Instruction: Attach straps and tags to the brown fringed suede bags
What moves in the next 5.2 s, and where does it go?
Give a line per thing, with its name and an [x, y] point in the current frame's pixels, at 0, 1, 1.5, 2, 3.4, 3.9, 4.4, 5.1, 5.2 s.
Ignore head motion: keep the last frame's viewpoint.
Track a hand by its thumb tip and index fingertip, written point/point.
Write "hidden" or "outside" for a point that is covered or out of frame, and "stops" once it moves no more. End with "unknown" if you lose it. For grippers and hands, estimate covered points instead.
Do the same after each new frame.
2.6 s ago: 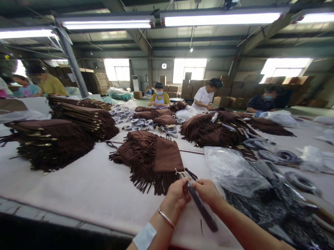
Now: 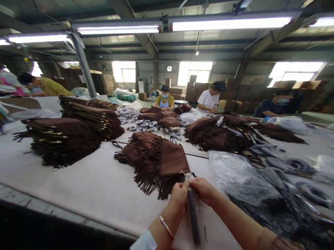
brown fringed suede bag: [172, 162] [176, 163] [175, 163] [176, 163] [179, 162] [179, 162] [178, 162] [174, 164] [174, 164]
brown strap in clear plastic sleeve: [193, 212] [185, 207] [187, 204] [184, 206] [189, 189] stops
left hand: [188, 180]/[189, 185] [190, 208]/[189, 216] [193, 190]/[194, 196] unknown
right hand: [187, 183]/[189, 185] [191, 183]/[191, 182] [195, 179]/[195, 182] [192, 190]/[190, 194] [322, 188]/[323, 197] [329, 212]/[332, 217] unknown

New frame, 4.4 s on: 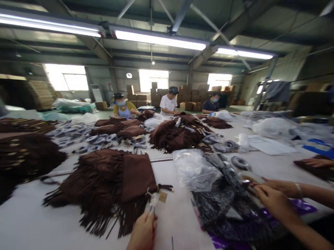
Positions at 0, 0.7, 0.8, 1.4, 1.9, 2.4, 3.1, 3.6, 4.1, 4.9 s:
brown fringed suede bag: [137, 179] [133, 183] [133, 182] [134, 182] [135, 184] [135, 185] [135, 185] [136, 184] [138, 188] [137, 181]
brown strap in clear plastic sleeve: [152, 208] [155, 207] [155, 207] [157, 212] outside [150, 248] [158, 243] [128, 220] [110, 227] [110, 227]
left hand: [156, 207]/[157, 218] [154, 220]/[159, 221] [154, 220]/[159, 221] [153, 218]/[156, 220] [152, 212]/[154, 220] [150, 211]/[151, 222] [155, 211]/[161, 223] [120, 232]/[122, 233] unknown

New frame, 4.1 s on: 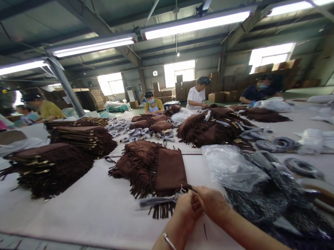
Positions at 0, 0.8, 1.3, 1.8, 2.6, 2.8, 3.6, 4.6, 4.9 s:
small clear plastic sleeve: hidden hidden hidden hidden [195, 197] [185, 202] [197, 203] [198, 210] [198, 211]
right hand: [198, 193]/[195, 195] [216, 211]/[212, 211] unknown

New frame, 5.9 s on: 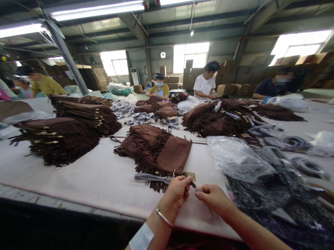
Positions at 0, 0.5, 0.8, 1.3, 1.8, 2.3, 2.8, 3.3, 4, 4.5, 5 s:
brown fringed suede bag: [172, 157] [172, 156] [172, 157] [171, 157] [175, 159] [182, 166] [183, 169] [184, 170] stops
small clear plastic sleeve: [199, 192] [194, 189] [190, 185] [191, 183] [184, 185] [172, 204] [169, 207] [169, 209] [170, 209] [171, 212] [172, 213]
left hand: [193, 177]/[189, 182] [188, 178]/[188, 183] [191, 182]/[190, 185] [187, 176]/[190, 180] [182, 182]/[186, 186] [173, 203]/[176, 210] unknown
right hand: [196, 193]/[204, 200] [188, 176]/[190, 186] [184, 171]/[189, 181] [184, 173]/[186, 177] [190, 181]/[187, 181] [174, 193]/[166, 191] [175, 202]/[172, 207] [174, 205]/[169, 209] [176, 203]/[170, 207] [177, 210]/[174, 213] [175, 209]/[178, 215]

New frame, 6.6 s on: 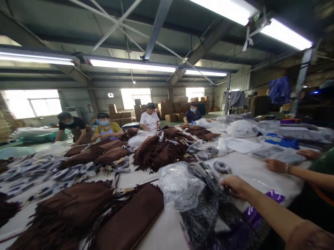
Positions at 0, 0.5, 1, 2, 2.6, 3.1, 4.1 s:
brown fringed suede bag: hidden hidden [133, 227] [132, 229] [136, 228] [134, 233] [131, 240]

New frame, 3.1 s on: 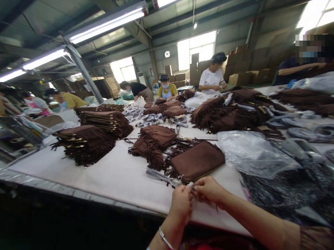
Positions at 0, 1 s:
small clear plastic sleeve: [190, 187] [195, 191]
left hand: [191, 183]/[190, 192] [196, 190]/[199, 199]

